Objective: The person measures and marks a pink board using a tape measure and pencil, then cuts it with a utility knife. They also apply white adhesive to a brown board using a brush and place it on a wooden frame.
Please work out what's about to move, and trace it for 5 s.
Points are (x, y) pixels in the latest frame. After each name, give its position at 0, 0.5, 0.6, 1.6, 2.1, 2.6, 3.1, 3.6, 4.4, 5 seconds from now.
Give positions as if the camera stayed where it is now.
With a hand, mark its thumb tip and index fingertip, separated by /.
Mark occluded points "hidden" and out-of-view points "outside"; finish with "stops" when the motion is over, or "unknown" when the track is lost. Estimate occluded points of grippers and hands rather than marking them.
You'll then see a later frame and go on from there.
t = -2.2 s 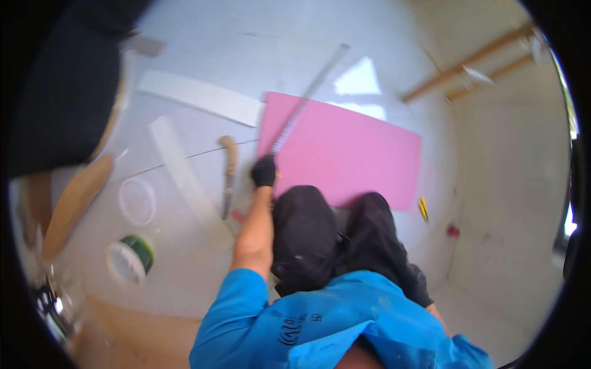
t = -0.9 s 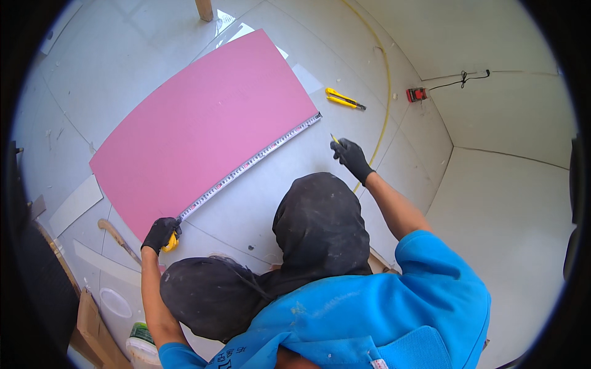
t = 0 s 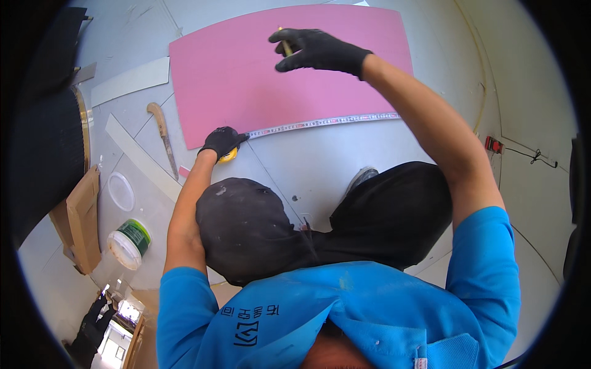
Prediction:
pink board: (291, 76) (291, 76) (291, 76) (291, 76) (291, 76) (291, 76) (296, 74) (306, 74) (316, 99) (299, 103)
yellow tape measure: (228, 153) (233, 153) (233, 152) (223, 155) (222, 156) (215, 148) (194, 155) (213, 177) (213, 123) (220, 94)
yellow-green pencil: (284, 42) (263, 115) (263, 116) (252, 124) (250, 124) (421, 1) (406, 103) (433, 80) (425, 132) (347, 22)
left hand: (247, 137)/(235, 145) (250, 138)/(238, 143) (250, 139)/(238, 143) (238, 139)/(227, 146) (237, 139)/(227, 145) (220, 129)/(219, 136) (188, 138)/(193, 144) (209, 165)/(208, 163) (223, 109)/(221, 114) (234, 73)/(219, 77)
right hand: (282, 65)/(276, 47) (254, 120)/(254, 122) (252, 121)/(253, 124) (244, 129)/(246, 131) (244, 127)/(246, 128) (409, 2)/outside (389, 106)/(402, 100) (406, 85)/(422, 73) (412, 136)/(425, 124) (336, 27)/(331, 25)

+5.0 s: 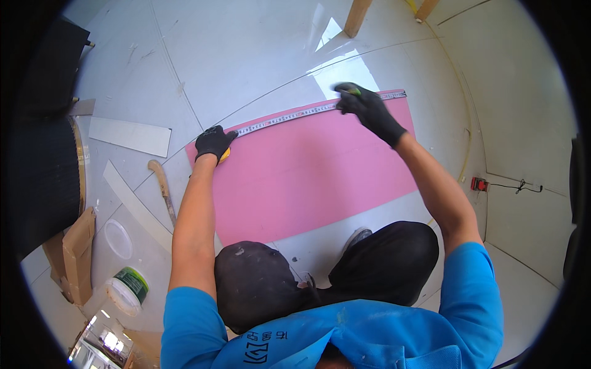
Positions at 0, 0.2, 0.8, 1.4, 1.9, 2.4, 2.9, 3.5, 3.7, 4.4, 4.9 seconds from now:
pink board: (305, 168) (305, 168) (305, 168) (305, 168) (305, 168) (305, 168) (309, 165) (309, 183) (320, 193) (450, 107) (357, 136)
yellow tape measure: (223, 153) (224, 156) (225, 156) (225, 156) (225, 157) (225, 157) (251, 232) (228, 254) (220, 262) (199, 282) (201, 274)
yellow-green pencil: (353, 91) (279, 96) (252, 112) (249, 113) (249, 113) (312, 96) (331, 92) (359, 124) (395, 143) (483, 187) hidden
left hand: (238, 133)/(222, 135) (238, 137)/(222, 137) (239, 138)/(223, 139) (240, 138)/(224, 139) (241, 138)/(224, 138) (240, 137)/(223, 139) (254, 236)/(251, 232) (232, 293)/(231, 286) (221, 280)/(220, 273) (192, 257)/(195, 262) (186, 251)/(195, 253)
right hand: (343, 97)/(337, 94) (273, 105)/(273, 107) (246, 123)/(252, 126) (244, 122)/(250, 127) (244, 123)/(249, 126) (314, 96)/(306, 88) (323, 113)/(321, 90) (353, 145)/(361, 128) (374, 168)/(384, 151) (483, 161)/(487, 151) (396, 177)/(399, 167)

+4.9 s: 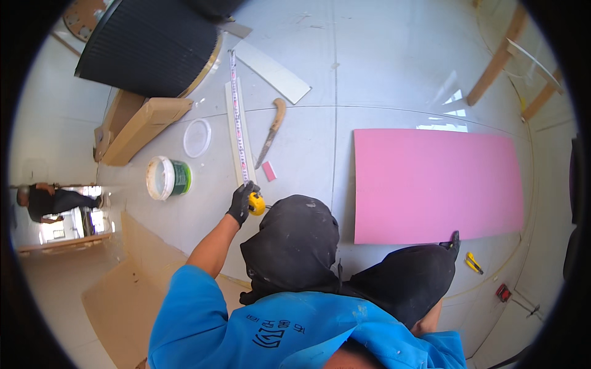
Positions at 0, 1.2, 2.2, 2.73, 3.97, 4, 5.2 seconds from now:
pink board: (439, 184) (408, 169) (404, 176) stops
yellow tape measure: (256, 203) (223, 184) (400, 222) hidden (379, 140) stops
long white strip: (238, 134) (231, 141) (455, 195) (441, 180) (448, 187) (450, 186) (457, 185)
left hand: (253, 182)/(258, 189) (232, 168)/(228, 173) (416, 218)/(410, 215) (408, 164)/(413, 136) (445, 195)/(449, 156) (448, 193)/(451, 154) (456, 182)/(458, 150)
right hand: (450, 237)/(456, 230) (448, 248)/(449, 247) (414, 254)/(413, 254) (397, 243)/(396, 238) (409, 245)/(409, 247) (410, 246)/(409, 248) (413, 251)/(406, 253)

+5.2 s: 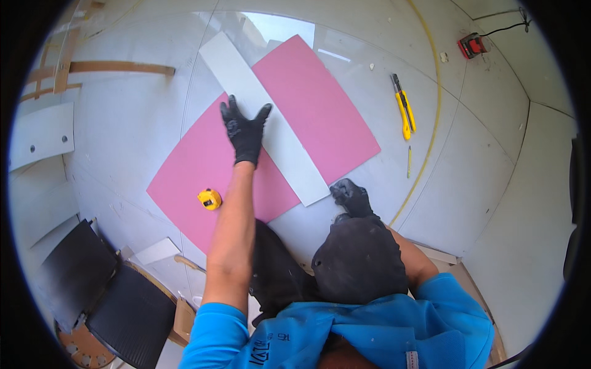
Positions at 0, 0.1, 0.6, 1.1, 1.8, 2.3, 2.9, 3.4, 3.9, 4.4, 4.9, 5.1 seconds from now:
yellow tape measure: (210, 198) (210, 198) (241, 193) (294, 214) (343, 91) (300, 53) (297, 56) (297, 58) (291, 72) (385, 175) (400, 185) (394, 190)
left hand: (269, 112)/(230, 101) (247, 139)/(214, 122) (252, 196)/(236, 181) (288, 223)/(289, 209) (162, 213)/(168, 208) (255, 190)/(225, 178) (301, 113)/(252, 108) (279, 120)/(241, 120) (277, 122)/(239, 119) (278, 122)/(240, 118) (277, 121)/(239, 115) (275, 117)/(239, 115)
right hand: (335, 190)/(338, 189) (345, 187)/(346, 187) (264, 187)/(263, 174) (293, 226)/(284, 194) (341, 95)/(343, 92) (295, 59)/(300, 54) (288, 61)/(295, 56) (288, 61)/(296, 56) (279, 69)/(268, 66) (386, 155)/(382, 156) (373, 192)/(377, 183) (327, 204)/(333, 197)

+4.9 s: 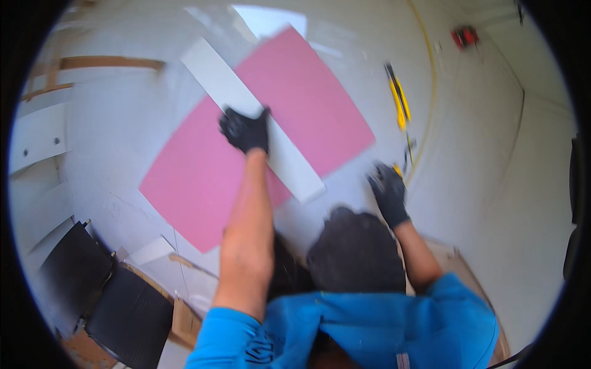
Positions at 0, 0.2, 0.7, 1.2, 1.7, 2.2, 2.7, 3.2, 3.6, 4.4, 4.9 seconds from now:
yellow utility knife: (398, 96) (398, 96) (398, 96) (398, 96) (398, 96) (398, 96) (398, 96) (398, 96) (398, 96) (362, 83) (263, 110)
left hand: (265, 113)/(225, 109) (262, 108)/(225, 109) (262, 107)/(225, 109) (263, 107)/(216, 107) (257, 106)/(216, 100) (259, 108)/(221, 96) (265, 118)/(221, 96) (263, 126)/(222, 97) (276, 153)/(242, 109) (280, 157)/(246, 113) (281, 157)/(250, 113)
right hand: (368, 181)/(372, 171) (321, 195)/(327, 189) (318, 182)/(324, 187) (321, 184)/(328, 189) (321, 183)/(326, 189) (321, 183)/(327, 190) (321, 182)/(326, 189) (321, 182)/(324, 188) (322, 185)/(328, 191) (355, 83)/(364, 79) (240, 86)/(249, 83)

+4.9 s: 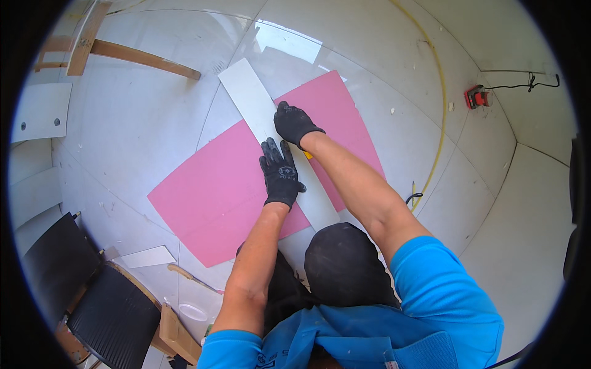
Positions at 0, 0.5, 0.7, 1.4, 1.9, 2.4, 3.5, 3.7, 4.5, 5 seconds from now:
pink board: (268, 171) (268, 171) (268, 171) (268, 171) (268, 171) (268, 171) (268, 171) (268, 171) (267, 166) (268, 188)
long white strip: (280, 143) (280, 143) (280, 143) (280, 143) (280, 143) (280, 143) (288, 157) (335, 153) (435, 104) (435, 104)
yellow utility knife: (300, 146) (336, 206) (357, 236) (302, 141) (331, 196) (312, 148) (337, 205) (364, 209) (378, 176) (405, 209)
left hand: (302, 188)/(281, 142) (302, 185)/(279, 139) (301, 185)/(278, 139) (304, 187)/(282, 143) (302, 184)/(281, 140) (304, 185)/(282, 140) (296, 175)/(270, 168) (327, 167)/(314, 159) (303, 226)/(285, 199) (270, 231)/(262, 223)
right hand: (276, 114)/(283, 112) (331, 209)/(334, 198) (350, 238)/(352, 226) (282, 112)/(283, 111) (325, 198)/(325, 185) (301, 131)/(301, 119) (327, 211)/(337, 198) (352, 198)/(357, 193) (370, 172)/(374, 164) (402, 190)/(388, 183)

